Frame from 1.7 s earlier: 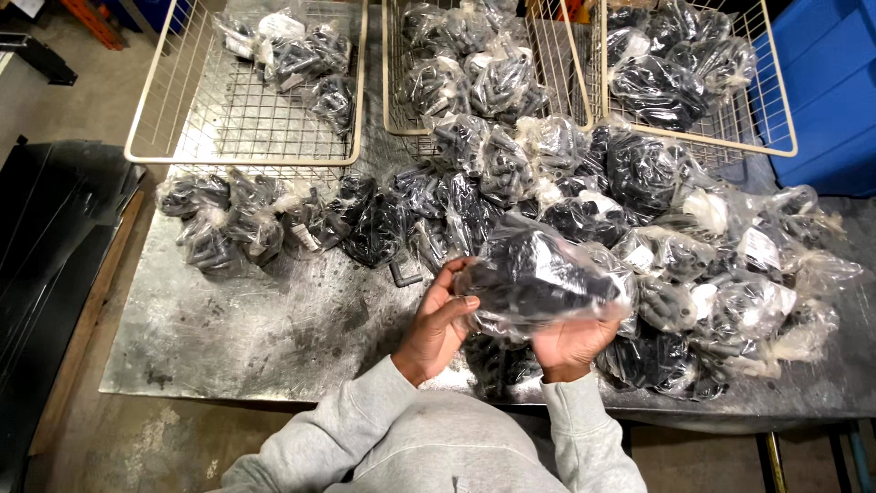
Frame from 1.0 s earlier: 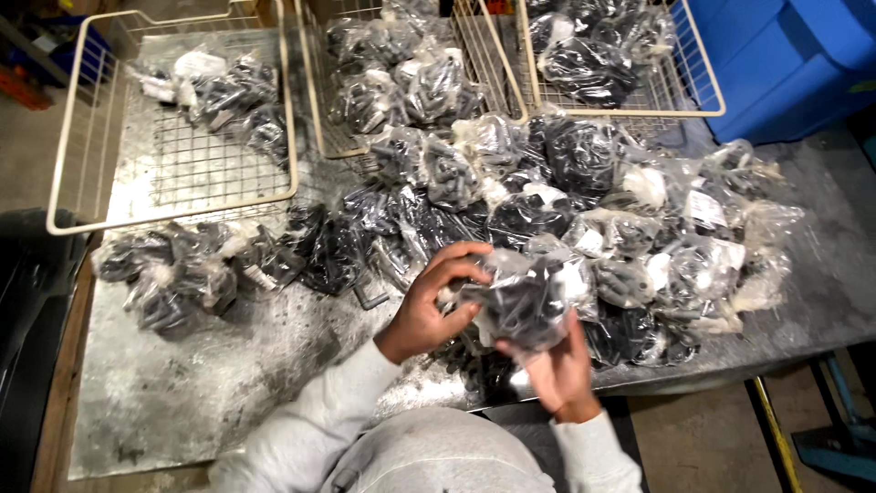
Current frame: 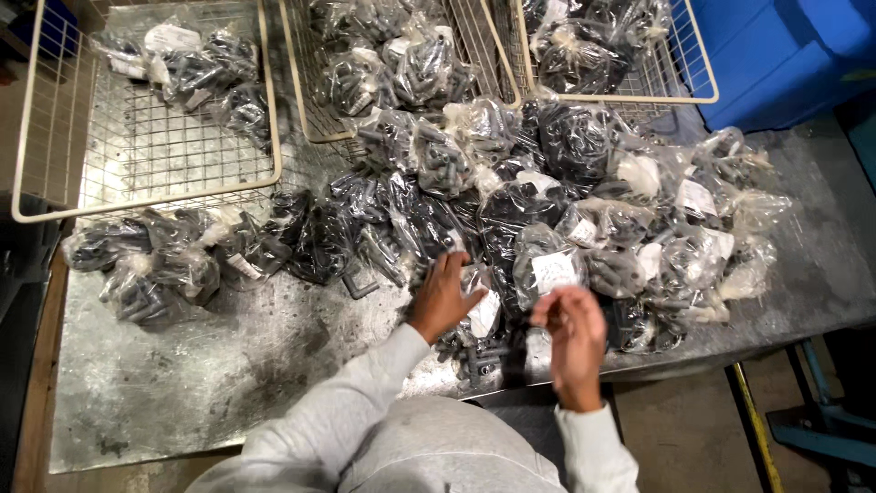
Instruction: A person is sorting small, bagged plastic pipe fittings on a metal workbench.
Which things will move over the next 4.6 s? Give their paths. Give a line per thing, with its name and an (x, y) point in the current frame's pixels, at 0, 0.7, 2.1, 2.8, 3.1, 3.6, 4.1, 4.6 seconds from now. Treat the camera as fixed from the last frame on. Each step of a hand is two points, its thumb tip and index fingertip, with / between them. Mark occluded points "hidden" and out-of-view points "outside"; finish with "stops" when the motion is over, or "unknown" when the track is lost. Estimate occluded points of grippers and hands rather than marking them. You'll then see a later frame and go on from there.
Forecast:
labelled bag of grey elbow fittings: (475, 301) (438, 308) (366, 323) (347, 320) (345, 307) (337, 328) (325, 328) (361, 327)
left hand: (481, 290)/(469, 260) (434, 336)/(440, 340) (328, 301)/(342, 286) (324, 307)/(330, 296) (373, 355)/(367, 318) (335, 310)/(340, 299) (320, 302)/(331, 298) (335, 308)/(346, 304)
right hand: (569, 296)/(555, 290) (495, 308)/(451, 308) (428, 301)/(413, 279) (413, 296)/(400, 275) (429, 277)/(382, 274) (396, 292)/(371, 287) (374, 287)/(360, 292) (407, 299)/(399, 302)

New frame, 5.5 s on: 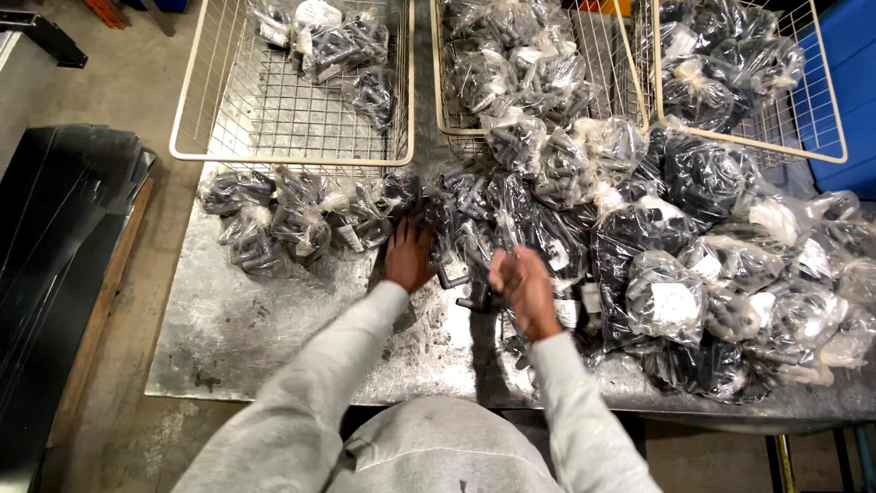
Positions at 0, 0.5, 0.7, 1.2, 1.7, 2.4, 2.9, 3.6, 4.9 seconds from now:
large clear bag of black fittings: (422, 226) (420, 231) (428, 254) (458, 294) (484, 291) (507, 313) (492, 325) (490, 341) (519, 346)
left hand: (438, 263)/(430, 226) (409, 230)/(405, 206) (397, 231)/(392, 230) (399, 256)/(422, 252) (426, 267)/(446, 255) (557, 342)/(569, 338) (423, 276)/(464, 274) (446, 295)/(448, 298) (470, 305)/(487, 316)
right hand: (520, 246)/(501, 246) (474, 290)/(469, 284) (455, 291)/(466, 269) (517, 300)/(498, 295) (594, 314)/(553, 296) (555, 284)/(507, 280) (557, 266)/(502, 279) (556, 311)/(503, 324) (633, 325)/(603, 332)

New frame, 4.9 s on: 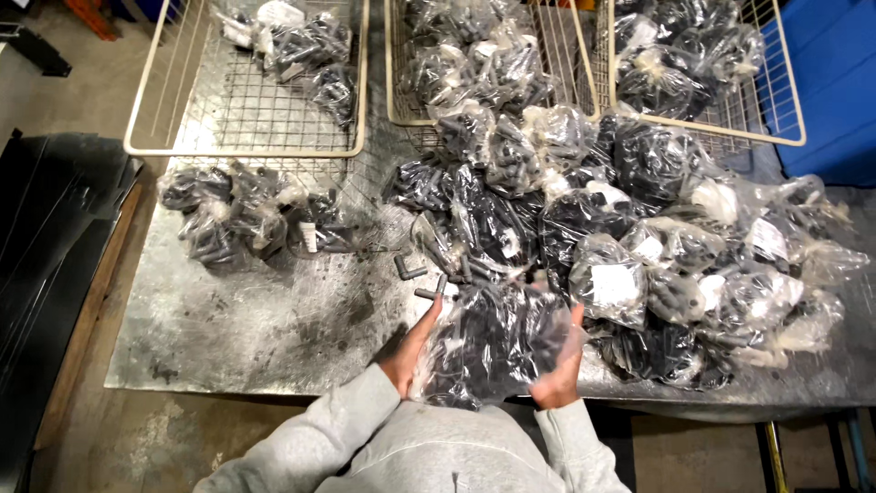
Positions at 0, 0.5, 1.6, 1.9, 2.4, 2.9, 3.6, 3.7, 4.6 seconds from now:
large clear bag of black fittings: (493, 340) (514, 338) (720, 94) (720, 94) (720, 94) (720, 94) (720, 94) (720, 94) hidden
labelled bag of grey fittings: (608, 281) (608, 281) (592, 261) (596, 312) (505, 304) (468, 320) (394, 322) (386, 326) (342, 298)
left hand: (422, 292)/(446, 305) (469, 293)/(480, 263) (581, 260)/(585, 234) (585, 325)/(593, 261) (474, 271)/(472, 272) (417, 271)/(421, 279) (348, 297)/(351, 299) (340, 308)/(343, 299) (304, 284)/(303, 275)
right hand: (587, 312)/(557, 318) (650, 326)/(600, 318) (621, 347)/(614, 333) (636, 319)/(592, 287) (601, 302)/(548, 297) (512, 301)/(500, 296) (434, 307)/(426, 299) (420, 313)/(416, 304) (380, 269)/(378, 276)

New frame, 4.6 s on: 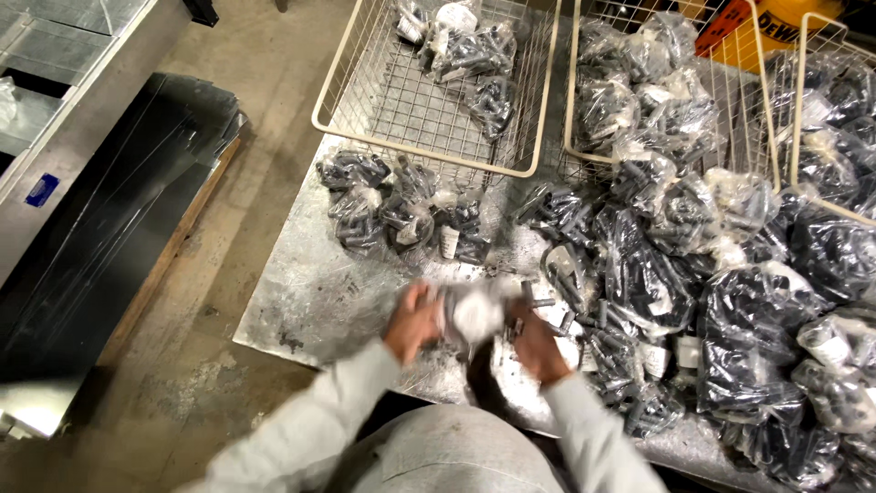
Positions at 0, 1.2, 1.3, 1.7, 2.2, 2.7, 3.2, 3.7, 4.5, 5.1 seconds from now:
labelled bag of grey fittings: (474, 312) (443, 98) stops
small bag of grey elbow fittings: (408, 222) (463, 256) (464, 274) (469, 289) (481, 292) (485, 299) (491, 301) (487, 306) (410, 41) (410, 41)
small bag of grey elbow fittings: (415, 182) (415, 182) (415, 182) (415, 182) (415, 182) (415, 182) (415, 182) (415, 182) (415, 182) (422, 226)
left hand: (447, 292)/(438, 280) (451, 244)/(444, 252) (452, 251)/(444, 259) (445, 268)/(443, 263) (446, 269)/(452, 270) (449, 274)/(456, 272) (456, 276)/(459, 276) (449, 283)/(456, 283) (320, 77)/(341, 79) (421, 226)/(412, 215)
right hand: (516, 293)/(511, 298) (467, 300)/(499, 264) (474, 300)/(493, 270) (510, 295)/(503, 278) (529, 300)/(524, 290) (533, 307)/(527, 294) (536, 309)/(531, 295) (526, 310)/(520, 307) (527, 113)/(505, 126) (486, 245)/(475, 245)

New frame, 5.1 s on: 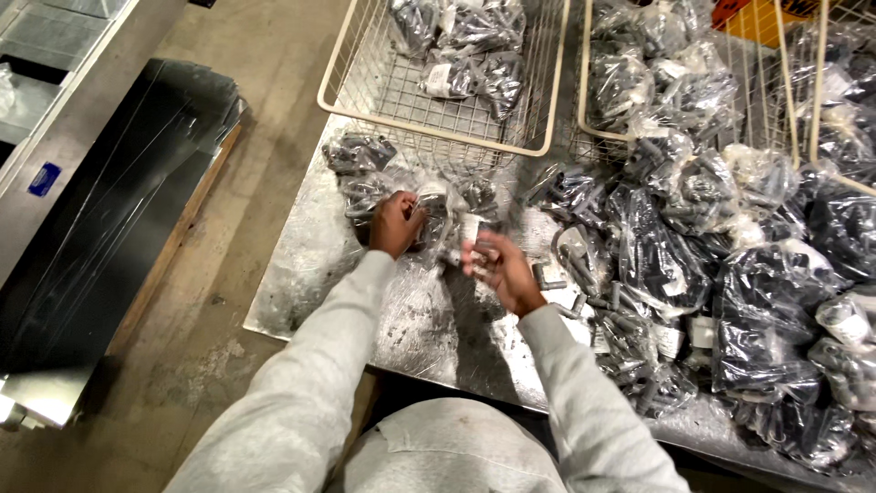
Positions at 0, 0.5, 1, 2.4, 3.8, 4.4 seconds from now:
small bag of grey elbow fittings: (427, 212) (483, 247) (490, 259) (495, 267) (479, 264) (482, 259)
left hand: (426, 213)/(417, 202) (461, 261)/(448, 233) (452, 270)/(456, 247) (474, 265)/(479, 246) (447, 254)/(457, 242) (453, 243)/(465, 232)
right hand: (492, 231)/(481, 231) (488, 266)/(483, 258) (503, 291)/(509, 270) (529, 281)/(535, 268) (509, 284)/(506, 280) (512, 271)/(503, 263)

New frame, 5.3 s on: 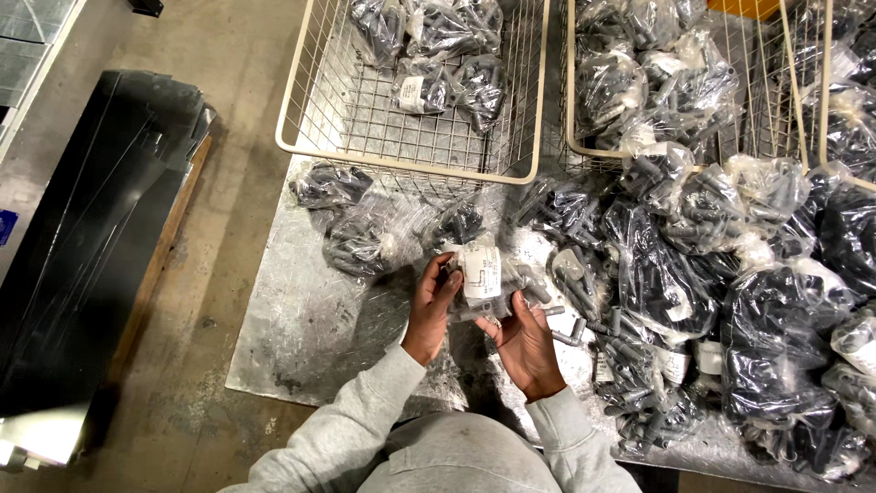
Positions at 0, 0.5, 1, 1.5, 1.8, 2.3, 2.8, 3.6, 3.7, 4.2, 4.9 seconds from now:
small bag of grey elbow fittings: (485, 281) (507, 252) (477, 124) stops
small bag of grey elbow fittings: (456, 227) (456, 227) (472, 232) (482, 292) (496, 312) (528, 326) (509, 345) (459, 364) (451, 363) (342, 135) (342, 135)
small bag of grey fittings: (360, 238) (360, 238) (360, 238) (360, 238) (360, 238) (360, 238) (360, 238) (360, 238) (360, 238) (360, 238) (410, 280)
left hand: (459, 275)/(461, 256) (450, 260)/(452, 247) (473, 240)/(459, 222) (468, 272)/(461, 254) (467, 276)/(466, 259) (471, 291)/(477, 276) (446, 293)/(458, 274) (421, 324)/(426, 310) (415, 318)/(421, 306) (330, 143)/(326, 124) (425, 274)/(411, 266)
right hand: (520, 297)/(511, 291) (547, 254)/(523, 256) (572, 148)/(556, 142) (519, 284)/(507, 284) (527, 276)/(526, 292) (597, 275)/(559, 275) (546, 304)/(528, 287) (504, 320)/(498, 299) (496, 312)/(489, 291) (495, 101)/(507, 68) (458, 292)/(448, 288)

